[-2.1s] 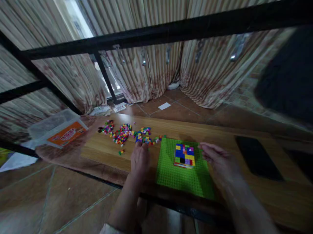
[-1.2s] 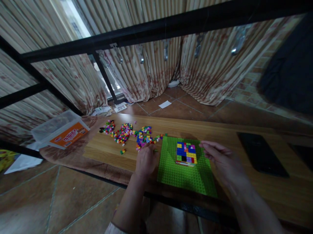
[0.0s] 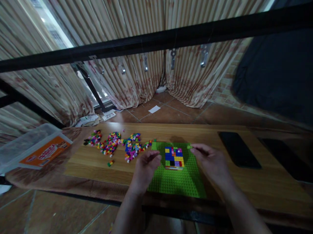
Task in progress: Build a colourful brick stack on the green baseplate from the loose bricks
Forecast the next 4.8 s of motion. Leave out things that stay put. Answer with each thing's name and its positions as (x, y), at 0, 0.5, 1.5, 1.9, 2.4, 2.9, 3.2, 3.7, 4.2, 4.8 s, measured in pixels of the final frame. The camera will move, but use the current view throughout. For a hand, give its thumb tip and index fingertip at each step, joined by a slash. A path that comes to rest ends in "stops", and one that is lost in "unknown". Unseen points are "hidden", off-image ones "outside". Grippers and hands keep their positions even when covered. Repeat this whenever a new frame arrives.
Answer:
small green brick: (189, 147) (180, 148) (179, 148) hidden hidden hidden hidden hidden hidden hidden
left hand: (163, 156)/(161, 154) (164, 158)/(163, 154) (167, 161)/(167, 156) (168, 161)/(167, 155) (167, 162)/(169, 156) (166, 160)/(170, 151) (152, 158)/(154, 151) (135, 157)/(136, 156) (135, 157)/(138, 156) (164, 157)/(166, 154)
right hand: (190, 149)/(188, 147) (182, 149)/(178, 148) (181, 148)/(177, 149) (180, 148)/(177, 149) (183, 148)/(179, 148) (185, 150)/(183, 150) (185, 150)/(185, 150) (183, 149)/(183, 148) unknown

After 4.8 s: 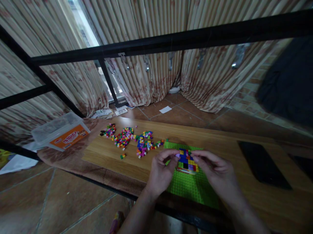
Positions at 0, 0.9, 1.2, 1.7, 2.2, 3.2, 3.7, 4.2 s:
small lavender brick: (178, 156) (188, 161) (199, 156) (195, 154) (196, 152) (195, 155) stops
left hand: (178, 157)/(180, 154) (187, 163)/(187, 153) (174, 155)/(173, 148) (179, 160)/(179, 154) (179, 161)/(180, 156) (173, 158)/(174, 154) (142, 156)/(143, 151) (142, 152)/(143, 152)
right hand: (194, 158)/(191, 154) (192, 163)/(189, 163) (202, 157)/(200, 157) (197, 154)/(195, 154) (194, 153)/(196, 149) (197, 153)/(197, 149) (204, 153)/(203, 150) (204, 152)/(203, 149)

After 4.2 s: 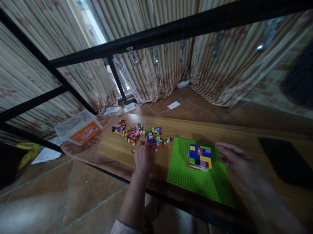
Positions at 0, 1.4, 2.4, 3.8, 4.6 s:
left hand: (152, 147)/(153, 147) (192, 156)/(197, 152) (199, 163)/(204, 151) (199, 162)/(203, 150) (195, 159)/(198, 147)
right hand: (218, 148)/(217, 145) (210, 157)/(207, 156) (208, 153)/(206, 150) (207, 148)/(205, 147) (217, 144)/(212, 144)

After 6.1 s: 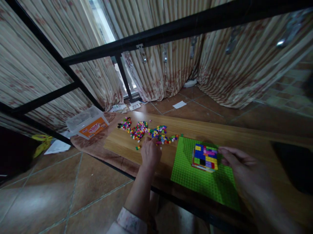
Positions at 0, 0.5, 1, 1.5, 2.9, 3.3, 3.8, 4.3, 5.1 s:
magenta brick: hidden hidden (208, 160) (213, 153) stops
tiny pale pink brick: (162, 147) (162, 147) (162, 147) (162, 147) (162, 147) (162, 147) (162, 147) (162, 147) (176, 144)
left hand: (158, 145)/(159, 142) (163, 141)/(165, 141) (209, 163)/(213, 162) (200, 156)/(204, 153) (200, 159)/(211, 153) (182, 146)/(186, 141) (179, 150)/(183, 145) (156, 150)/(158, 148) (177, 147)/(177, 148)
right hand: (221, 149)/(219, 149) (225, 148)/(221, 147) (212, 161)/(206, 156) (219, 158)/(213, 155) (212, 155)/(209, 154) (224, 150)/(221, 148) (226, 150)/(222, 149) (224, 152)/(222, 151) (224, 152)/(221, 149)

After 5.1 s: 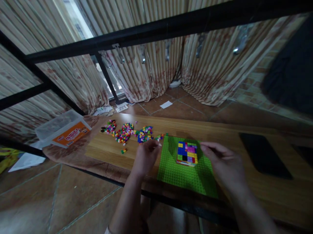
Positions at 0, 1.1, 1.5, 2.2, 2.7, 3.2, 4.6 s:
tiny pale pink brick: (160, 144) (185, 152) (185, 154) (190, 148) hidden hidden hidden
left hand: (161, 147)/(161, 148) (185, 156)/(189, 155) (184, 153)/(186, 153) (177, 152)/(180, 149) (178, 156)/(181, 150) (178, 158)/(182, 151) (138, 154)/(138, 154)
right hand: (202, 148)/(200, 145) (189, 155)/(185, 154) (187, 157)/(183, 155) (194, 150)/(190, 149) (189, 149)/(186, 148) (188, 150)/(186, 148) (204, 145)/(204, 144)

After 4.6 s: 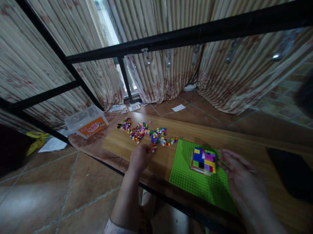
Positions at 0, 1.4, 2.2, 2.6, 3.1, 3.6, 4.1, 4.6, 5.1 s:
small bright pink brick: (153, 151) (200, 161) (215, 157) (215, 156) (195, 158) hidden hidden hidden hidden
left hand: (151, 153)/(151, 153) (201, 163)/(204, 165) (193, 157)/(193, 158) (194, 159)/(194, 160) (183, 151)/(184, 152) (128, 137)/(129, 139) (113, 140)/(114, 140) (110, 141)/(111, 140) (135, 139)/(135, 138)
right hand: (224, 154)/(224, 152) (202, 163)/(200, 161) (218, 159)/(215, 157) (217, 158)/(214, 157) (196, 162)/(193, 159) (163, 152)/(160, 153) (153, 148)/(152, 147) (138, 144)/(135, 147) (170, 154)/(168, 153)

